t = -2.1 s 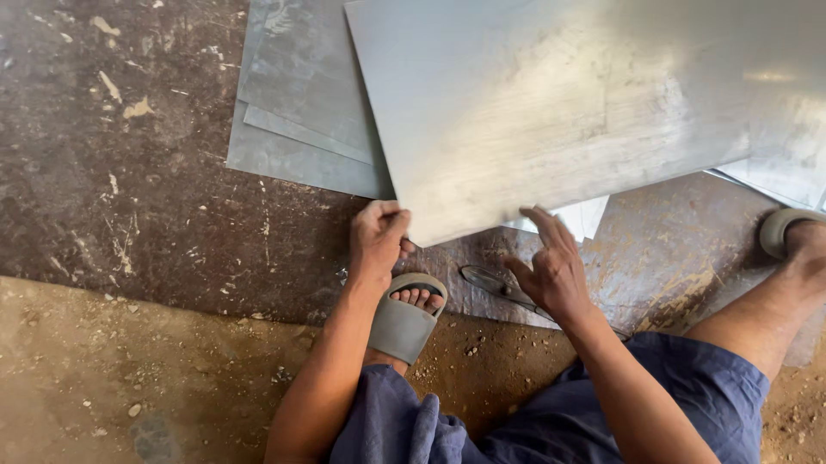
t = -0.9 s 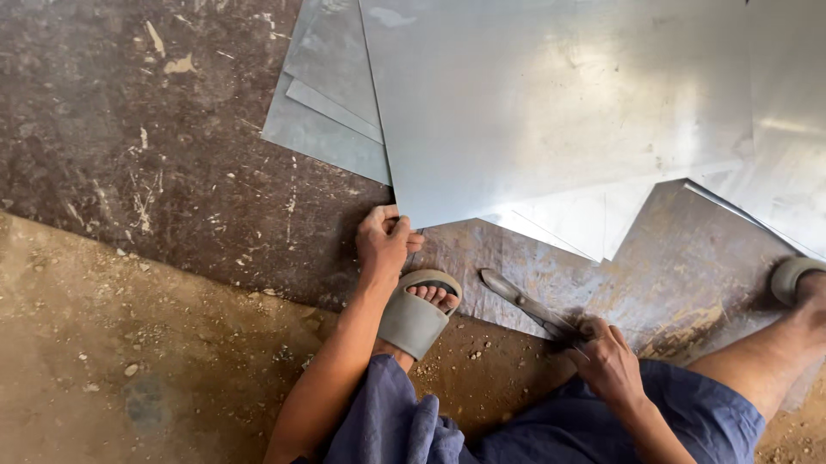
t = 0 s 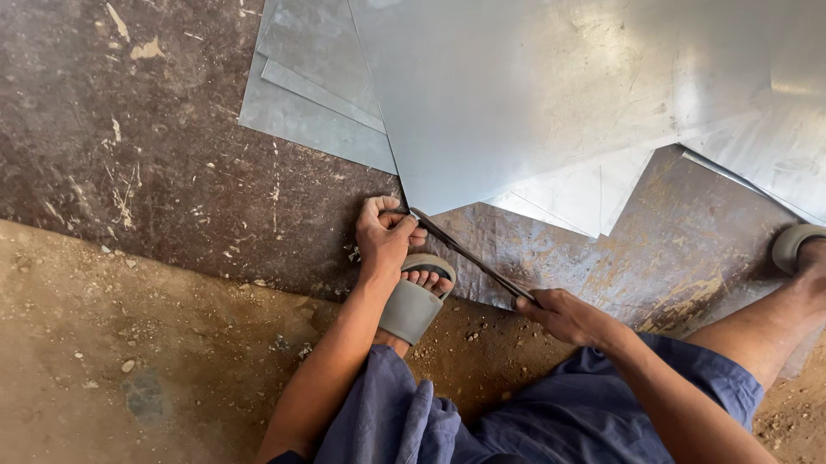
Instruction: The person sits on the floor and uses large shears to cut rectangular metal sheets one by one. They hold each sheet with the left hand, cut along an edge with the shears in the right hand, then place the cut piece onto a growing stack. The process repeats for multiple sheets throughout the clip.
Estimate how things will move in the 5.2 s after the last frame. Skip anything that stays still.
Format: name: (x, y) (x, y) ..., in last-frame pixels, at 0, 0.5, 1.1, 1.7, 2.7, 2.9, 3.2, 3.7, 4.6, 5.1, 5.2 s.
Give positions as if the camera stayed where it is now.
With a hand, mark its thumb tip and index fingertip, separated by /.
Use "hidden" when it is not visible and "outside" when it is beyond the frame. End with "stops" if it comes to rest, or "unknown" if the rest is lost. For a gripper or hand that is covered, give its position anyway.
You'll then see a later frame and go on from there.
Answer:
large metal shears: (480, 264) (479, 258) (536, 280) (543, 283) (543, 283) (543, 283) (543, 283) (543, 283) (543, 283) (528, 285) (520, 289)
rectangular metal sheet: (555, 71) (551, 75) (583, 77) (487, 130) outside outside outside outside stops
rectangular metal sheet: (316, 52) (316, 52) (316, 52) (316, 52) (316, 52) (316, 52) (316, 52) (477, 52) (597, 48) (579, 60) (557, 63)
left hand: (411, 215)/(397, 203) (410, 217)/(393, 203) (410, 197)/(388, 181) (251, 239)/(258, 231) (473, 305)/(476, 295) (463, 295)/(472, 281) (465, 289)/(475, 273) (464, 282)/(474, 265) (416, 231)/(419, 220) (380, 134)/(364, 103) (373, 122)/(356, 101)
right hand: (520, 302)/(535, 321) (516, 288)/(542, 310) (574, 299)/(580, 297) (656, 178)/(671, 178) (758, 181)/(767, 175) (804, 138)/(807, 140) (734, 168)/(716, 176) (619, 212)/(618, 213) (765, 235)/(757, 240) (568, 326)/(577, 308) (556, 307)/(562, 290)

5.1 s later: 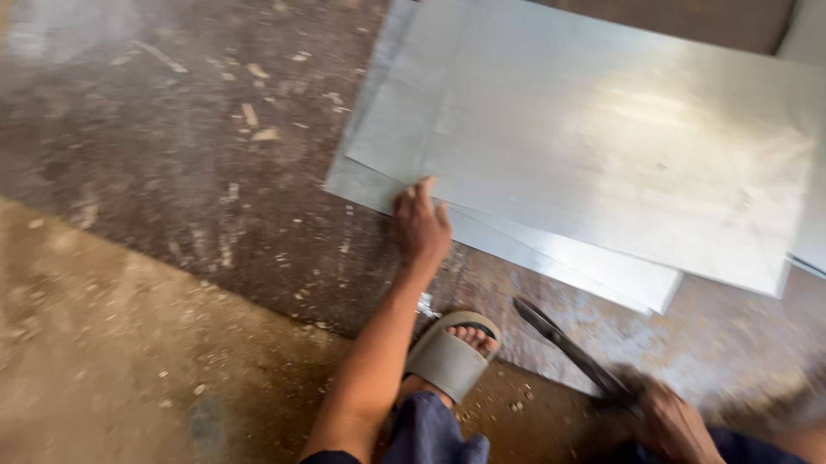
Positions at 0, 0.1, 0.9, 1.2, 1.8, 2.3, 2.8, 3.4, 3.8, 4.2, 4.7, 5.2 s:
large metal shears: (577, 356) (568, 359) (534, 350) (518, 342) (576, 371) (590, 366) (590, 366) (590, 366) (583, 369) (569, 387) (532, 348) (549, 354)
rectangular metal sheet: (619, 148) (600, 151) (630, 179) (629, 183) (634, 187) (638, 192) (737, 236) (623, 182) (643, 181) (645, 173) (648, 182) (643, 184)
left hand: (438, 205)/(427, 178) (433, 194)/(420, 177) (457, 282)/(454, 266) (458, 285)/(441, 265) (432, 294)/(420, 281) (495, 290)/(494, 291) (513, 249)/(508, 236) (461, 277)/(460, 273) (475, 272)/(476, 257) (479, 280)/(478, 271) (476, 283)/(463, 267) (459, 290)/(446, 271)
right hand: (624, 408)/(634, 390) (610, 386)/(616, 368) (573, 402)/(575, 407) (557, 393)/(565, 411) (618, 412)/(638, 425) (588, 295)/(592, 274) (814, 290)/(821, 257) (615, 415)/(626, 407) (639, 417)/(637, 399) (614, 451)/outside (570, 402)/(572, 415) (591, 417)/(617, 442)

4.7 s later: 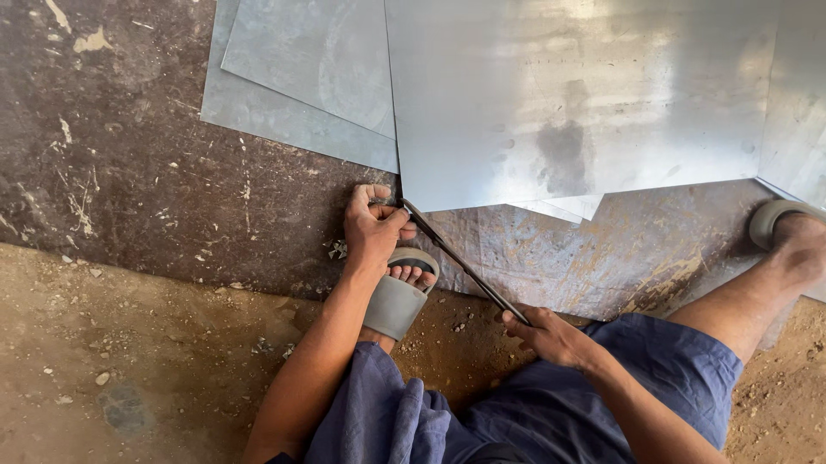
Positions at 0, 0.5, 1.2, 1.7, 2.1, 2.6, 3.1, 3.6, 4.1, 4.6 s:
large metal shears: (467, 268) (483, 270) (534, 285) (534, 285) (534, 285) (534, 285) (534, 285) (534, 285) (534, 285) (526, 284)
rectangular metal sheet: (581, 77) (575, 80) (588, 65) (568, 99) (489, 151) outside outside outside stops
rectangular metal sheet: (316, 58) (316, 58) (316, 58) (316, 58) (316, 58) (316, 58) (316, 58) (448, 34) (599, 49) (565, 106)
left hand: (404, 209)/(388, 193) (387, 219)/(370, 199) (428, 194)/(391, 155) (407, 198)/(411, 209) (227, 213)/(229, 224) (420, 212)/(436, 181) (450, 286)/(460, 266) (452, 282)/(460, 267) (448, 299)/(458, 287) (382, 216)/(368, 194)
right hand: (504, 313)/(506, 322) (523, 322)/(545, 338) (576, 235)/(577, 236) (675, 165)/(704, 158) (654, 212)/(645, 230) (785, 243)/(783, 268) (800, 132)/(809, 144) (573, 190)/(582, 202) (718, 227)/(745, 247) (554, 322)/(567, 320)

